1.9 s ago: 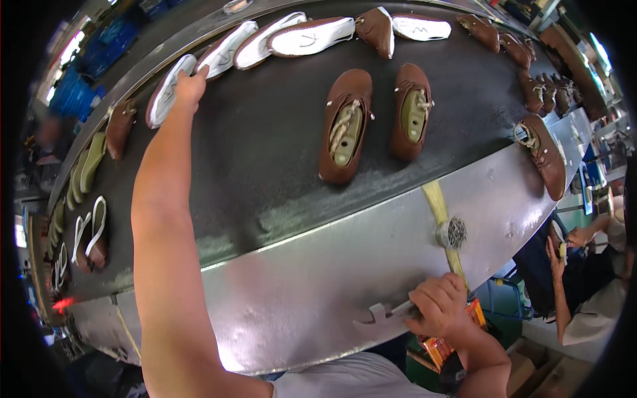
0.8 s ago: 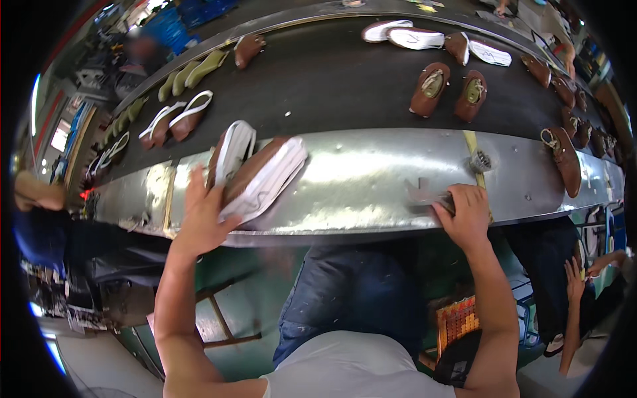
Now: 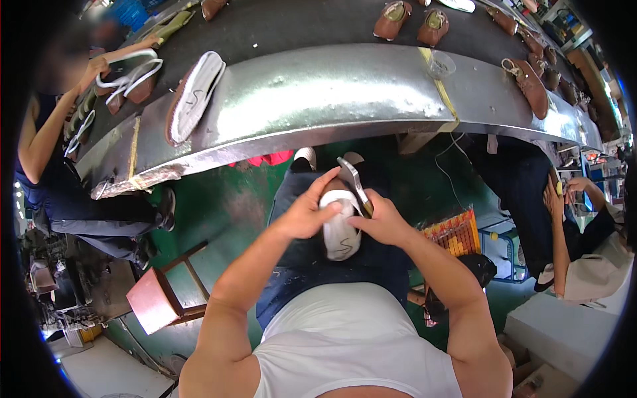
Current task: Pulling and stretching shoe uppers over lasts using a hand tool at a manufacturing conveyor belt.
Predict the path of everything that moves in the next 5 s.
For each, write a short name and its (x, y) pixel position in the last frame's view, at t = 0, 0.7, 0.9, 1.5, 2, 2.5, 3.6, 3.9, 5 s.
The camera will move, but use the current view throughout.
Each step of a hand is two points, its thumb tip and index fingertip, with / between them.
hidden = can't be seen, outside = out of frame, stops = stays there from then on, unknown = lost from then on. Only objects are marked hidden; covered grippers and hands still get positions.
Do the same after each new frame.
metal lasting pliers: (356, 186) (389, 190) (364, 223) (369, 216) (365, 213) (380, 199) (361, 239) (352, 242) (393, 211)
left hand: (341, 205)/(337, 170) (332, 189)/(333, 172) (335, 188)/(337, 171) (340, 194)/(340, 171) (341, 194)/(345, 176) (335, 212)/(331, 193) (333, 227)/(335, 218) (317, 219)/(319, 213) (326, 256)/(320, 209)
right hand: (349, 222)/(357, 195) (378, 204)/(377, 205) (362, 242)/(361, 243) (366, 232)/(367, 235) (367, 229)/(378, 226) (361, 219)/(379, 217) (387, 249)/(383, 241) (375, 248)/(370, 240) (387, 229)/(389, 230)

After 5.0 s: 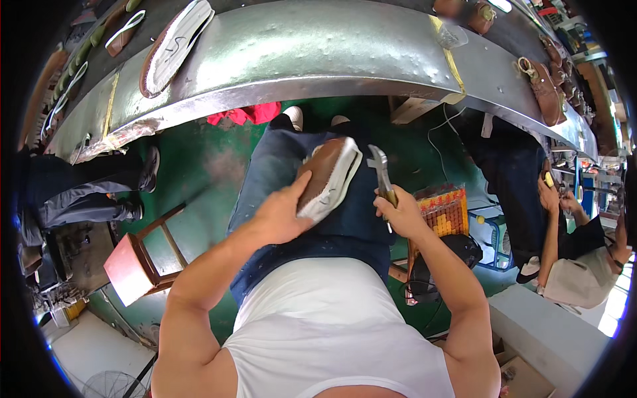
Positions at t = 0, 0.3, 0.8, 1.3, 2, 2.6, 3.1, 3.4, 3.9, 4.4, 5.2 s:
metal lasting pliers: (383, 179) (390, 184) (350, 203) (335, 195) (368, 200) (342, 177) (338, 221) (350, 231) (350, 197) (374, 192) (366, 189)
brown shoe on a last: (328, 180) (324, 173) (330, 197) (322, 199) (335, 196) (331, 198) (327, 196) (329, 198) (334, 196) (313, 187) outside
left hand: (307, 222)/(303, 170) (336, 130)/(317, 118) (315, 193)/(313, 187) (301, 181)/(322, 184) (337, 183)/(333, 168) (337, 190)/(329, 177) (330, 183)/(330, 174) (333, 189)/(329, 176) (332, 211)/(307, 177) (300, 210)/(304, 167) (210, 6)/outside
right hand: (376, 198)/(377, 198) (383, 206)/(380, 196) (366, 221)/(363, 198) (350, 211)/(362, 209) (384, 221)/(370, 218) (353, 185)/(367, 190) (355, 237)/(362, 223) (358, 243)/(366, 238) (356, 211)/(363, 214) (373, 202)/(368, 212) (370, 192)/(361, 207)

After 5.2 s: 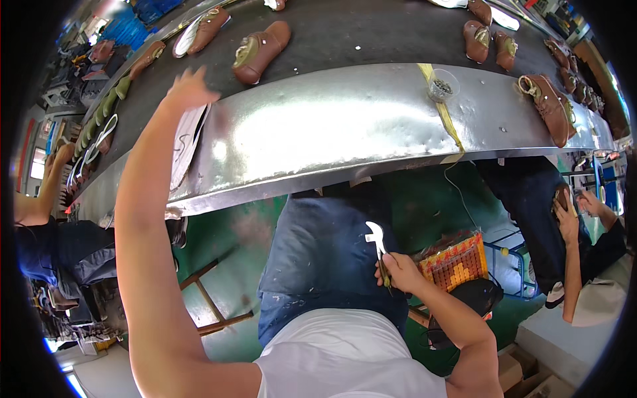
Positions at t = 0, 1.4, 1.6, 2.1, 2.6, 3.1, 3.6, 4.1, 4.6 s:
metal lasting pliers: (380, 251) (376, 237) (365, 256) (364, 251) (374, 260) (373, 257) (354, 238) (359, 256) (371, 239)
brown shoe on a last: (187, 144) (328, 261) (333, 261) (339, 261) (339, 260) (343, 260) (336, 257) (338, 262) (337, 263)
left hand: (210, 87)/(205, 69) (321, 234)/(325, 209) (323, 231)/(330, 210) (337, 233)/(340, 209) (334, 229)/(340, 209) (343, 233)/(346, 211) (329, 233)/(335, 207) (334, 240)/(337, 211) (336, 244)/(337, 213)
right hand: (384, 254)/(378, 268) (375, 263)/(370, 259) (364, 284)/(361, 279) (370, 276)/(370, 269) (376, 285)/(373, 280) (375, 282)/(371, 277) (358, 255)/(362, 250) (367, 278)/(370, 271) (362, 272)/(368, 268)

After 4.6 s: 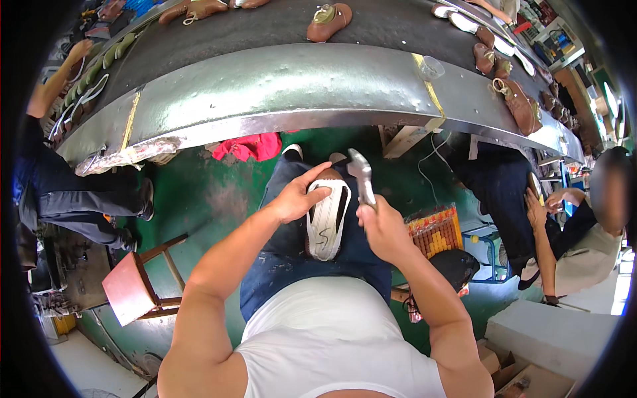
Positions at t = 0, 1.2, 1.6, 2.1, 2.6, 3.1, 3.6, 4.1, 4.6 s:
metal lasting pliers: (364, 184) (372, 183) (367, 181) (361, 235) (379, 212) (351, 223) (342, 232) (359, 211) (364, 205)
brown shoe on a last: (326, 215) (356, 226) (353, 225) (340, 217) (334, 216) (346, 219) (338, 212) stops
left hand: (329, 192)/(330, 166) (300, 201)/(302, 196) (331, 204)/(329, 209) (324, 213)/(314, 194) (325, 230)/(329, 212) (334, 234)/(329, 212) (308, 201)/(315, 202) (327, 211)/(325, 191) (330, 218)/(336, 193)
right hand: (356, 214)/(359, 215) (365, 237)/(358, 215) (361, 235)/(354, 215) (352, 225)/(343, 211) (372, 233)/(369, 224) (380, 237)/(379, 228) (355, 245)/(358, 236) (369, 225)/(371, 218) (369, 222)/(372, 224)

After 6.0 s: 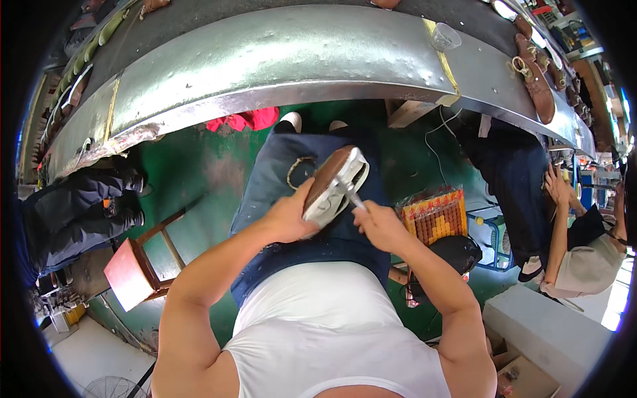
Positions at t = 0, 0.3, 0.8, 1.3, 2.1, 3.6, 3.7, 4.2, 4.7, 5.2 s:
metal lasting pliers: (352, 196) (388, 191) (359, 208) (364, 192) (362, 200) (348, 216) (357, 226) (367, 196) (352, 219) (399, 203)
brown shoe on a last: (334, 189) (322, 163) (333, 194) (340, 195) (332, 194) (330, 195) (335, 199) (347, 198) (344, 194) (313, 99)
left hand: (316, 226)/(308, 180) (321, 142)/(310, 114) (321, 188)/(318, 185) (328, 180)/(323, 185) (337, 175)/(335, 167) (342, 180)/(338, 174) (346, 190)/(336, 181) (348, 205)/(330, 171) (340, 225)/(319, 182) (266, 117)/(316, 113)
right hand: (356, 210)/(362, 215) (382, 207)/(379, 208) (366, 229)/(370, 228) (373, 211)/(383, 217) (366, 211)/(355, 218) (355, 231)/(367, 223) (365, 237)/(377, 232) (371, 209)/(379, 214) (360, 233)/(372, 231) (402, 210)/(397, 220)

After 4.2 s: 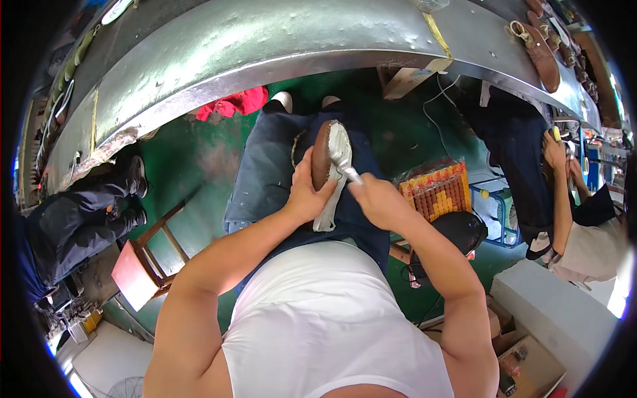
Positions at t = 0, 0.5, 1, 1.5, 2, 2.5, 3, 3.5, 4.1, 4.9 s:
metal lasting pliers: (348, 171) (335, 197) (384, 177) (371, 166) (391, 75) (408, 70) (400, 66) (398, 69) (395, 66) (380, 53)
brown shoe on a last: (330, 175) (326, 171) (259, 78) outside outside outside stops
left hand: (331, 182)/(310, 149) (324, 204)/(299, 161) (217, 105)/(271, 92) outside outside outside outside outside outside outside
right hand: (353, 185)/(364, 189) (343, 211)/(359, 209) (388, 184)/(384, 195) (376, 179)/(378, 188) (409, 78)/(411, 54) (418, 70)/(423, 51) (408, 62)/(422, 50) (405, 67)/(418, 50) (401, 66)/(414, 49) (396, 55)/(397, 35)

